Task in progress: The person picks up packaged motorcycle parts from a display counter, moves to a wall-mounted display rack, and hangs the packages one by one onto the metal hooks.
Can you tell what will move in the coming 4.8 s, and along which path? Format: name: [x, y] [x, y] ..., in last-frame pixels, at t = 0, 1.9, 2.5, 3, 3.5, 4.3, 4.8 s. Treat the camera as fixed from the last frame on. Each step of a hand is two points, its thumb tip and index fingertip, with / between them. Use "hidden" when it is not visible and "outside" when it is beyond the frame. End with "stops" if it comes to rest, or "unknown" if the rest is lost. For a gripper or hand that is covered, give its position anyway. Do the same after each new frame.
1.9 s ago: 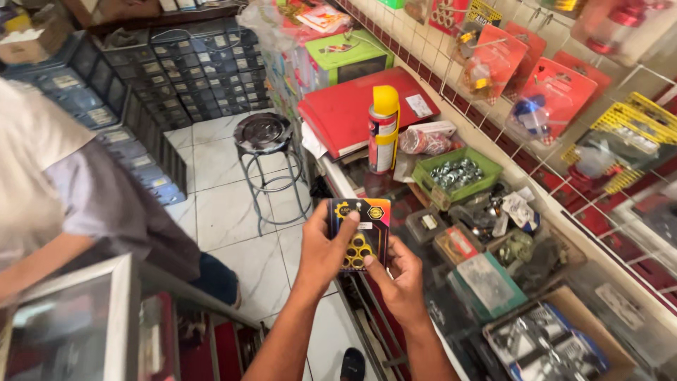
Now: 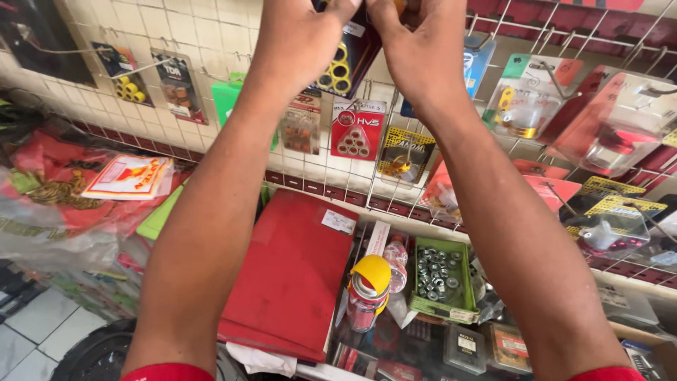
dark blister pack of yellow rollers: [344, 48] [378, 49] [371, 52] [375, 56] [375, 56] hidden hidden
right hand: outside/[381, 9] [409, 43]/[396, 22] [390, 82]/[379, 35] [384, 126]/[378, 94] [323, 274]/[309, 241] outside outside

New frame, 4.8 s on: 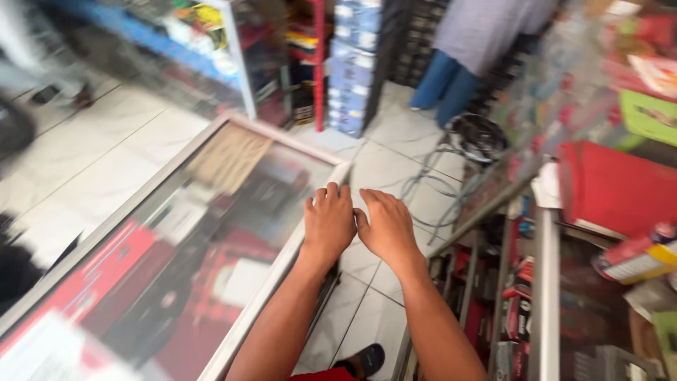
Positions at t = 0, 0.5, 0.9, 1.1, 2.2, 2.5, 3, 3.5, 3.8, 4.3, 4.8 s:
left hand: [348, 212]/[344, 197] [252, 305]/[239, 288] outside outside outside unknown
right hand: [360, 211]/[364, 191] [255, 307]/[249, 280] outside/[139, 369] outside outside unknown

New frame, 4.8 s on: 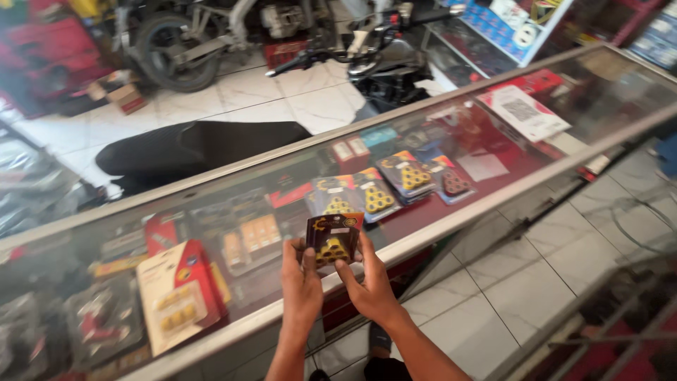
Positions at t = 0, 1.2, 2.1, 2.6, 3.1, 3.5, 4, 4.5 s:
dark blister pack of yellow rollers: [333, 239] [662, 283] outside outside outside outside outside outside
left hand: [310, 248]/[312, 245] [664, 269]/[667, 275] outside outside outside outside outside outside
right hand: [338, 262]/[348, 227] outside outside outside outside outside outside outside

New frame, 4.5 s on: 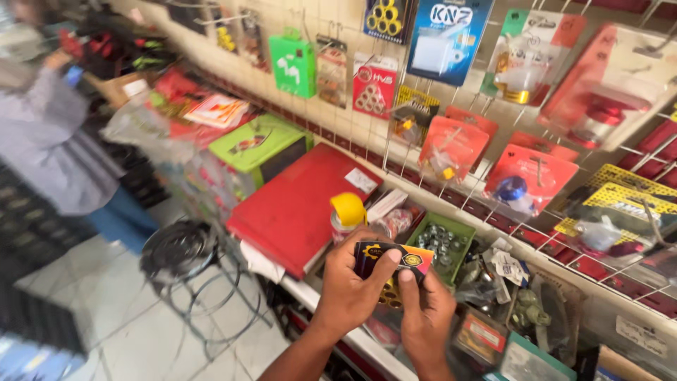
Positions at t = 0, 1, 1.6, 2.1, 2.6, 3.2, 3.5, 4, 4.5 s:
dark blister pack of yellow rollers: [392, 272] outside [343, 1] [341, 0] [348, 5] outside outside stops
right hand: [406, 273]/[400, 259] outside outside outside outside outside [377, 13]/outside [378, 31]/outside [372, 30]/outside

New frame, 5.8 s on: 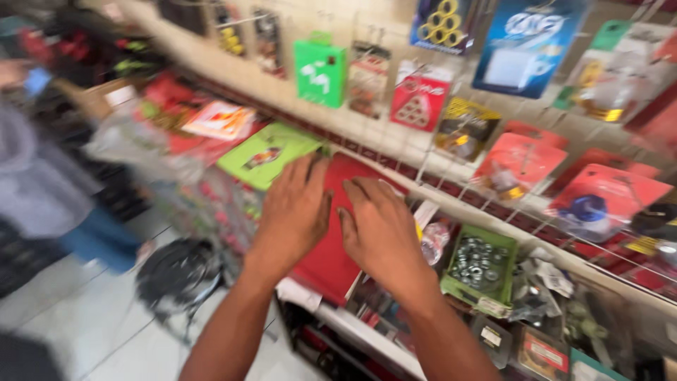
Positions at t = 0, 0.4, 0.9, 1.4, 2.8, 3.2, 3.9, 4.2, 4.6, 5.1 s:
left hand: [325, 195]/[327, 157] [315, 327]/[306, 293] outside outside unknown
right hand: [344, 214]/[348, 183] [336, 330]/[322, 302] outside outside unknown

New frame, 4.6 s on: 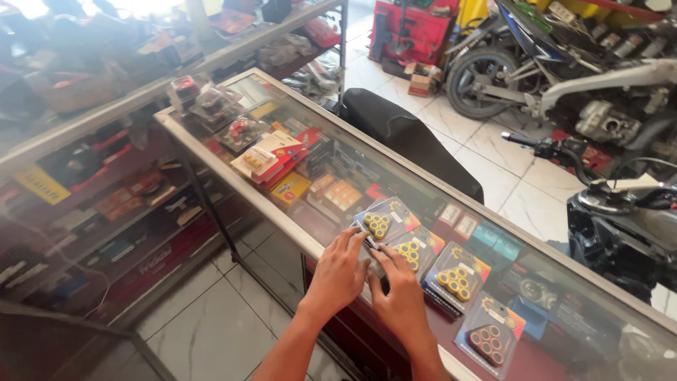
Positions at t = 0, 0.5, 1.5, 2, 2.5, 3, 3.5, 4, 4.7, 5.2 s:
dark blister pack of yellow rollers: [383, 220] [382, 212] [361, 209] [375, 245] [450, 366] outside outside outside hidden hidden
left hand: [366, 261]/[364, 232] [360, 224]/[358, 201] [342, 216]/[349, 203] [357, 246]/[366, 229] [431, 357]/[453, 341] outside outside outside unknown
right hand: [371, 272]/[374, 248] [354, 238]/[366, 218] [346, 230]/[372, 215] [367, 257]/[404, 247] [475, 369]/[504, 368] outside outside outside unknown

